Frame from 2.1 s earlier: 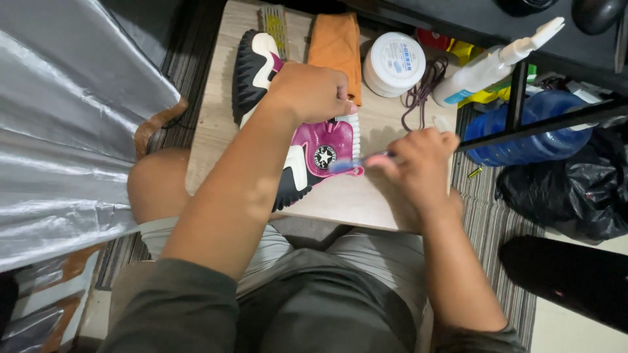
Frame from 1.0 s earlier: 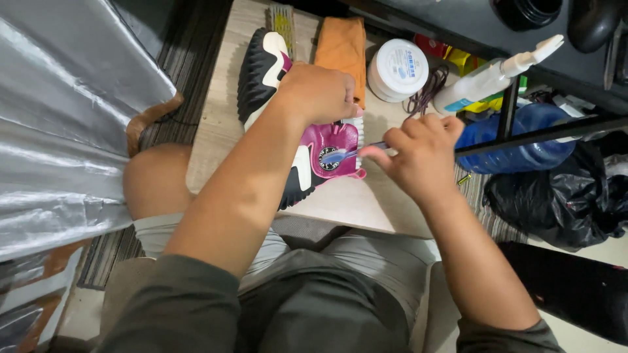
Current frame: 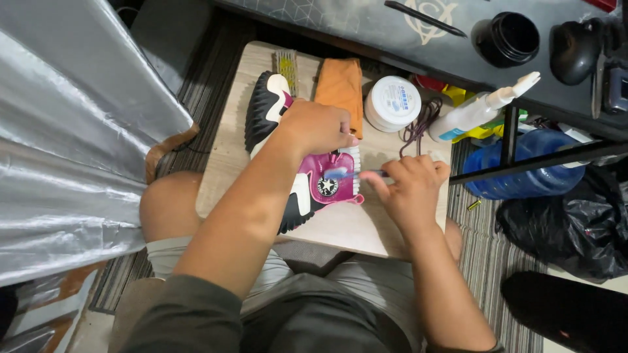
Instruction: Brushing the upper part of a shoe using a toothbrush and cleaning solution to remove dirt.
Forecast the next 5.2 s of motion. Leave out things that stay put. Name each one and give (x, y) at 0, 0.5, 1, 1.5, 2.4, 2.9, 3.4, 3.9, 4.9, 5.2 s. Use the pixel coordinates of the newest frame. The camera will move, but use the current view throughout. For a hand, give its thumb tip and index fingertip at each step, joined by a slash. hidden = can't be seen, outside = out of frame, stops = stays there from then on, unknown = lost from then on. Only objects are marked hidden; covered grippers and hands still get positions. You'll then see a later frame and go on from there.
blue and purple toothbrush: (361, 175) (375, 164) (379, 155) (368, 191) (376, 188) (370, 196) (382, 192) (373, 195) (364, 190) (356, 197)
right hand: (359, 177)/(385, 175) (373, 166)/(395, 165) (380, 156)/(400, 159) (366, 194)/(386, 186) (376, 190)/(395, 184) (368, 197)/(390, 190) (379, 194)/(400, 187) (371, 196)/(392, 188) (365, 190)/(389, 185) (357, 199)/(382, 195)

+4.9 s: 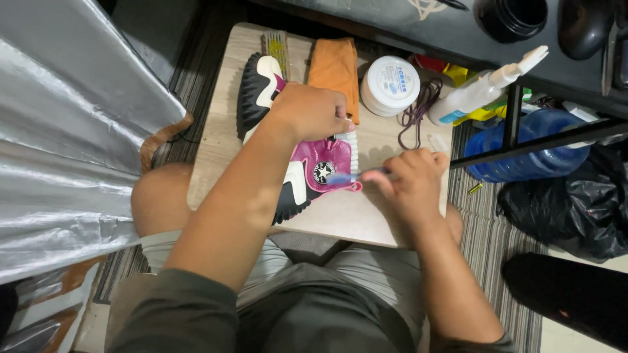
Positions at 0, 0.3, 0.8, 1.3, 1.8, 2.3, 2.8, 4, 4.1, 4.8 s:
right hand: (362, 177)/(387, 170) (353, 187)/(380, 181) (375, 181)/(401, 176) (361, 188)/(387, 181) (351, 188)/(378, 180) (359, 185)/(383, 179) (359, 188)/(383, 184) stops

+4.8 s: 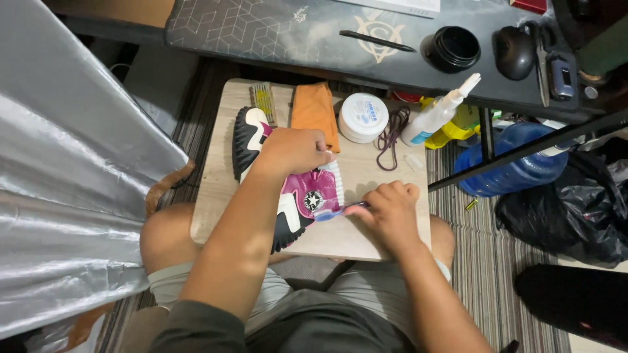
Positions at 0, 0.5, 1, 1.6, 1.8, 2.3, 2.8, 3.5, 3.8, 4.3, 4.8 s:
blue and purple toothbrush: (346, 210) (356, 204) (359, 205) (357, 206) (356, 208) (355, 205) (349, 204) (345, 209) (350, 191) (349, 197) (353, 208)
right hand: (345, 213)/(367, 204) (357, 209)/(377, 198) (357, 209)/(378, 198) (357, 210)/(377, 198) (354, 211)/(375, 199) (355, 208)/(375, 198) (350, 205)/(368, 196) (345, 210)/(366, 200) (351, 193)/(372, 187) (351, 200)/(371, 191) (352, 211)/(371, 201)

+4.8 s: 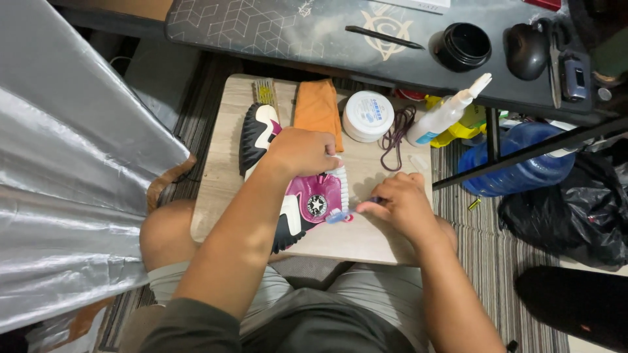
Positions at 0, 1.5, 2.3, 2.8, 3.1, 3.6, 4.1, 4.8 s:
blue and purple toothbrush: (356, 209) (355, 186) (355, 184) (354, 193) (355, 194) (350, 219) (355, 199) (359, 195)
right hand: (355, 212)/(374, 203) (358, 191)/(378, 187) (359, 189)/(378, 184) (354, 194)/(372, 193) (358, 195)/(377, 195) (353, 219)/(375, 219) (357, 203)/(379, 205) (362, 198)/(381, 202)

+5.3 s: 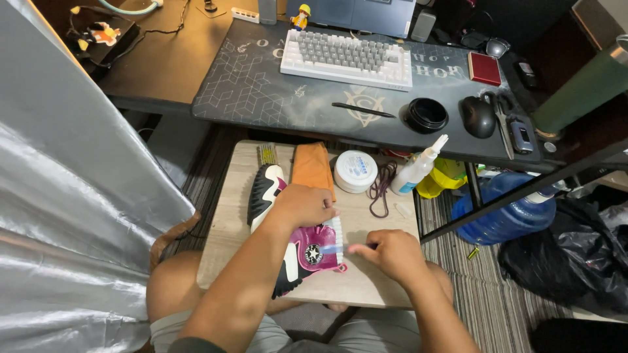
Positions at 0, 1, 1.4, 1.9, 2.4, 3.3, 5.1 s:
magenta high-top sneaker with black and white sole: (289, 233) (290, 233) (290, 233) (290, 233) (290, 233) (290, 231) (302, 216)
left hand: (337, 212)/(327, 211) (337, 214)/(328, 211) (337, 214)/(328, 211) (338, 213)/(328, 212) (338, 211)/(329, 210) (337, 213)/(327, 211) (310, 251)/(339, 241)
right hand: (351, 251)/(373, 253) (355, 243)/(375, 244) (353, 244)/(372, 246) (348, 257)/(368, 254) (357, 239)/(376, 242) (355, 256)/(371, 252) (353, 251)/(372, 249)

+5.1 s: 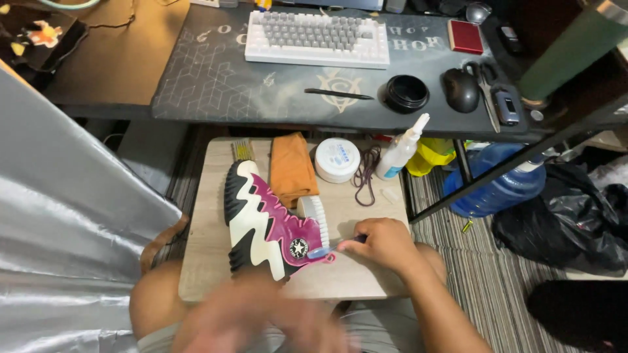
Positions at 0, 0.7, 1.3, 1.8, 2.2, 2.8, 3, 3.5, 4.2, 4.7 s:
blue and purple toothbrush: (337, 246) (339, 245) (343, 239) (342, 249) (351, 247) (342, 251) (346, 250) (332, 253) (342, 245) (341, 242)
left hand: (281, 268)/(317, 248) (320, 206)/(309, 199) (321, 210)/(314, 199) stops
right hand: (342, 245)/(362, 241) (342, 246)/(362, 239) (347, 244)/(367, 238) (342, 250)/(364, 241) (348, 251)/(367, 242) (342, 253)/(360, 243) (344, 253)/(362, 242) (335, 255)/(353, 243) (341, 251)/(360, 242) (342, 245)/(362, 236)

